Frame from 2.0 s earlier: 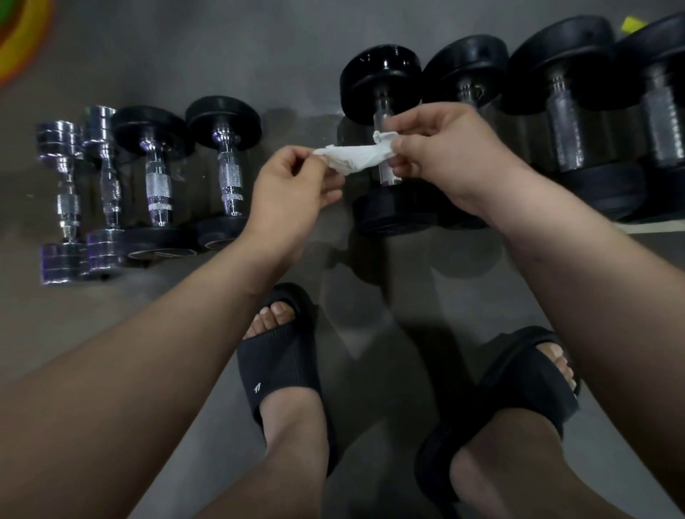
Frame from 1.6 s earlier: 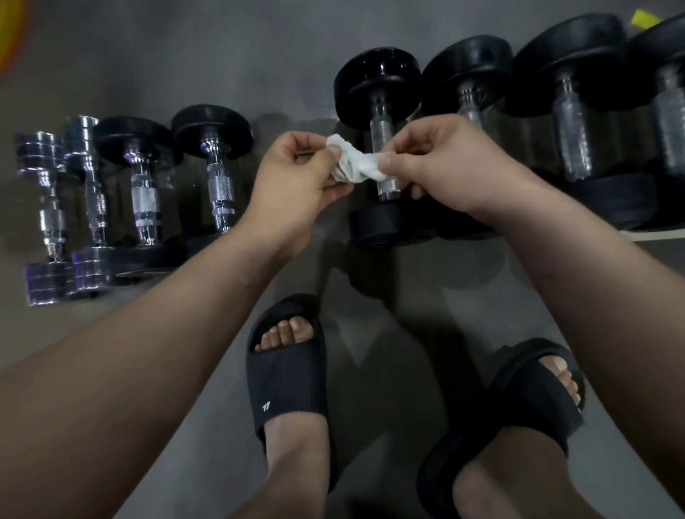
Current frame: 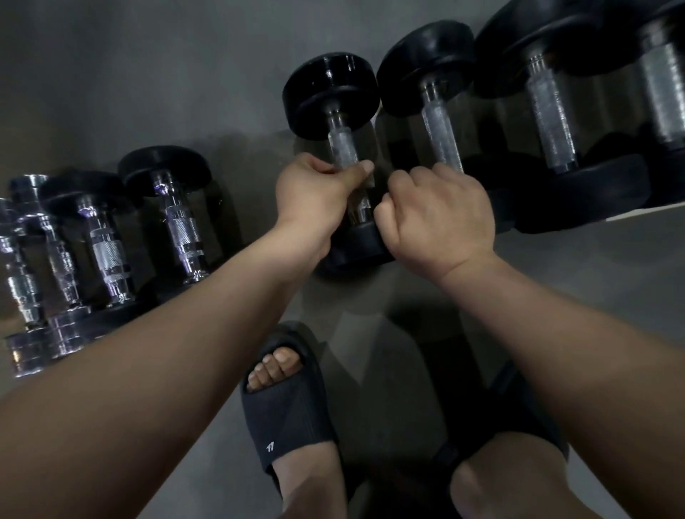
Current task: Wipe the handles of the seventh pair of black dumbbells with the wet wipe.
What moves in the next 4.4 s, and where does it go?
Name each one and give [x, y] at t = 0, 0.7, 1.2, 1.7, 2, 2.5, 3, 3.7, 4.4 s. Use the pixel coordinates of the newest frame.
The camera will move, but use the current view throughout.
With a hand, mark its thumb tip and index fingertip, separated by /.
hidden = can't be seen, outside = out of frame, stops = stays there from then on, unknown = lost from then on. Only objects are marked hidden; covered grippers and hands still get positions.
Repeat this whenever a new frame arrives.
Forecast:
white wet wipe: [366, 175] [332, 128] [336, 125] [346, 132] [320, 148] [315, 155] [335, 152] [339, 117] [329, 130]
left hand: [371, 162]/[337, 173] [342, 137]/[329, 148] [344, 132]/[329, 149] [360, 131]/[332, 148] [329, 145]/[313, 153] [320, 150]/[306, 145] [337, 162]/[336, 154] [346, 121]/[337, 123] [333, 122]/[325, 130]

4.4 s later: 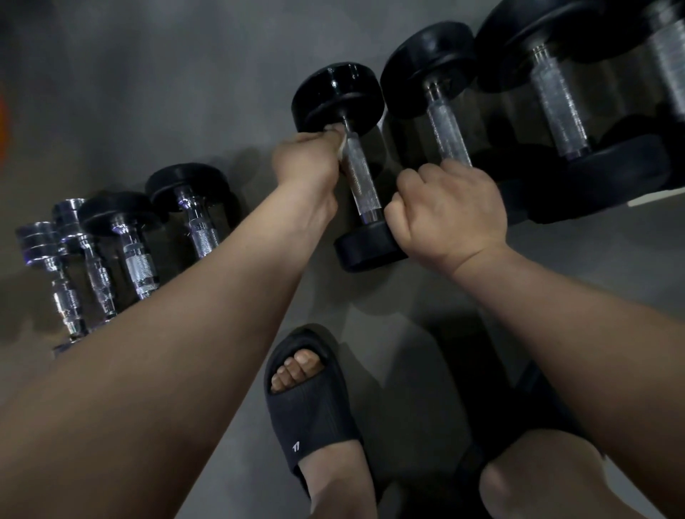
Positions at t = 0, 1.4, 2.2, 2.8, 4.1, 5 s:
white wet wipe: [337, 137] [339, 141] [357, 199] [353, 143] [378, 203] [370, 192]
left hand: [341, 129]/[334, 137] [347, 145]/[338, 148] [367, 192]/[350, 194] [362, 148]/[341, 157] [373, 230]/[358, 237] [375, 230]/[361, 240]
right hand: [401, 190]/[419, 199] [401, 188]/[419, 197] [401, 190]/[421, 196] [402, 191]/[420, 198] [385, 194]/[389, 199] [361, 185]/[379, 179]

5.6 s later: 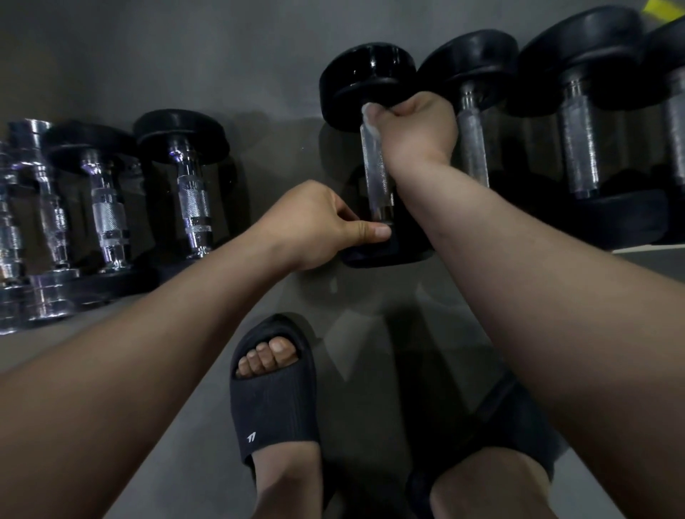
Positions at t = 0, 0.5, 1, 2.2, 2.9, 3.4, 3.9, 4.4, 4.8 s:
white wet wipe: [369, 114] [384, 120] [383, 138] [395, 191] [350, 183] [378, 200] [372, 167] [369, 171] [390, 197]
left hand: [386, 228]/[365, 234] [386, 228]/[366, 236] [387, 228]/[366, 236] [392, 224]/[366, 225] [348, 186]/[339, 191] [384, 202]/[363, 205] [372, 151]/[358, 163] [369, 158]/[359, 172] [406, 178]/[376, 190]
right hand: [369, 100]/[385, 118] [383, 118]/[381, 130] [374, 126]/[388, 138] [392, 195]/[404, 188] [418, 190]/[425, 197] [425, 192]/[429, 195] [424, 196]/[429, 197] [427, 196]/[431, 200] [425, 194]/[426, 190]

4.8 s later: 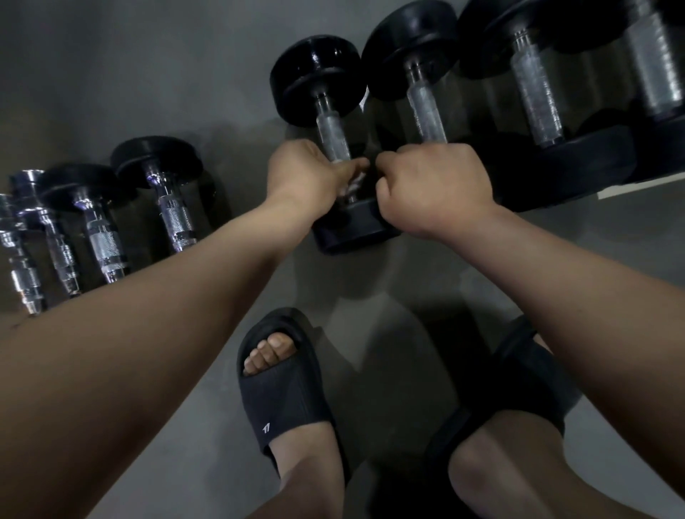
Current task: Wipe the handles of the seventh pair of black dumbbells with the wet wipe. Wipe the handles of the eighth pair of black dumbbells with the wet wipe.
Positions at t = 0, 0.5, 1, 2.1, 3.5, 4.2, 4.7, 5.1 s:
white wet wipe: [353, 182] [339, 152] [321, 123] [178, 79] hidden hidden [97, 216] [155, 214]
left hand: [366, 160]/[337, 177] [353, 155]/[333, 170] [329, 113]/[317, 125] [196, 106]/[141, 41] unknown
right hand: [383, 173]/[388, 169] [382, 173]/[392, 173] [383, 174]/[394, 175] [176, 77]/[173, 25] unknown

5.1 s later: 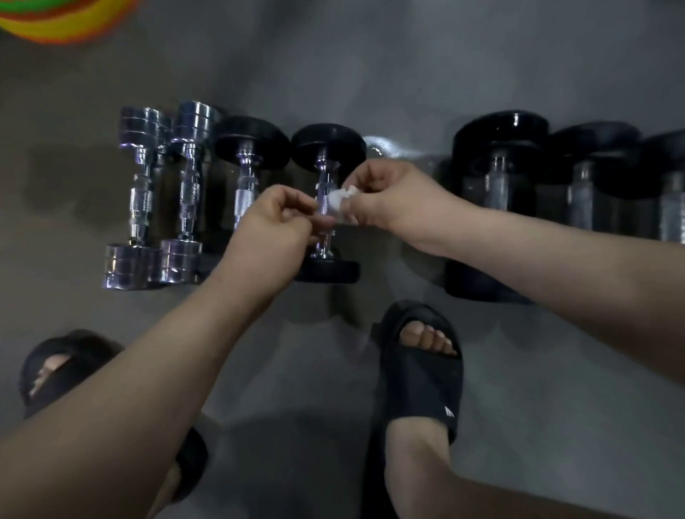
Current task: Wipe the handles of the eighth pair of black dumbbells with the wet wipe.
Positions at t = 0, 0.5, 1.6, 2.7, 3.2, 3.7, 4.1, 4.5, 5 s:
white wet wipe: [341, 202] [351, 184] [337, 205] [325, 181] [322, 178] [323, 190] [325, 198] [326, 222] [324, 234]
left hand: [296, 229]/[313, 209] [286, 236]/[281, 233] [284, 234]/[276, 239] stops
right hand: [338, 206]/[350, 196] [354, 179]/[352, 172] [338, 200]/[334, 197] [334, 178]/[325, 179] [334, 178]/[325, 176] [329, 189]/[325, 188] [330, 196]/[329, 195] [332, 223]/[329, 224] [331, 238]/[323, 235]

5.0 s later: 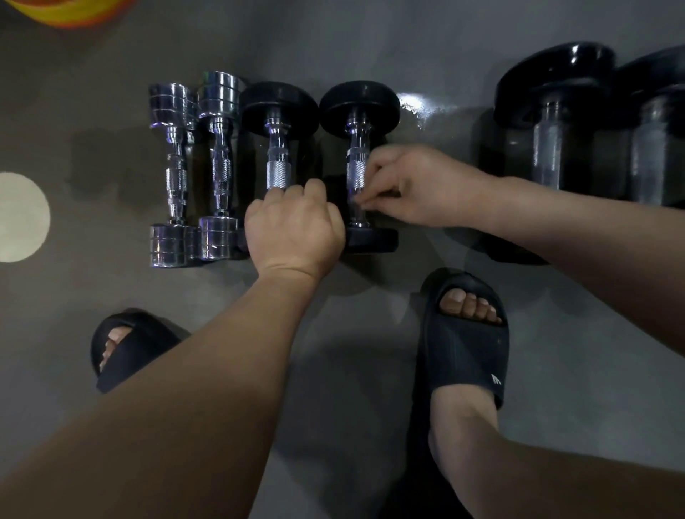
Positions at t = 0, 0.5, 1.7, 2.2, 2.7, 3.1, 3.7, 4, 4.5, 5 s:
white wet wipe: [359, 201] [358, 202] [367, 210] [389, 196] [377, 193] [382, 180] [387, 156] [384, 154] [385, 136] [384, 172]
small black dumbbell with chrome handle: [358, 171] [358, 171] [358, 171] [371, 172] [375, 171] [378, 170] stops
left hand: [320, 204]/[309, 214] [320, 206]/[309, 216] [319, 208]/[309, 208] [374, 237]/[332, 236] [377, 239]/[327, 226] [385, 239]/[336, 225] [408, 238]/[337, 210] [410, 236]/[343, 212] [411, 235]/[339, 209] [415, 235]/[343, 214]
right hand: [366, 205]/[358, 202] [367, 210]/[358, 210] [380, 215]/[370, 214] [393, 200]/[387, 193] [382, 194]/[381, 191] [387, 183]/[387, 182] [394, 155]/[392, 154] [389, 152]/[384, 150] [396, 137]/[389, 134] [388, 169]/[385, 167]

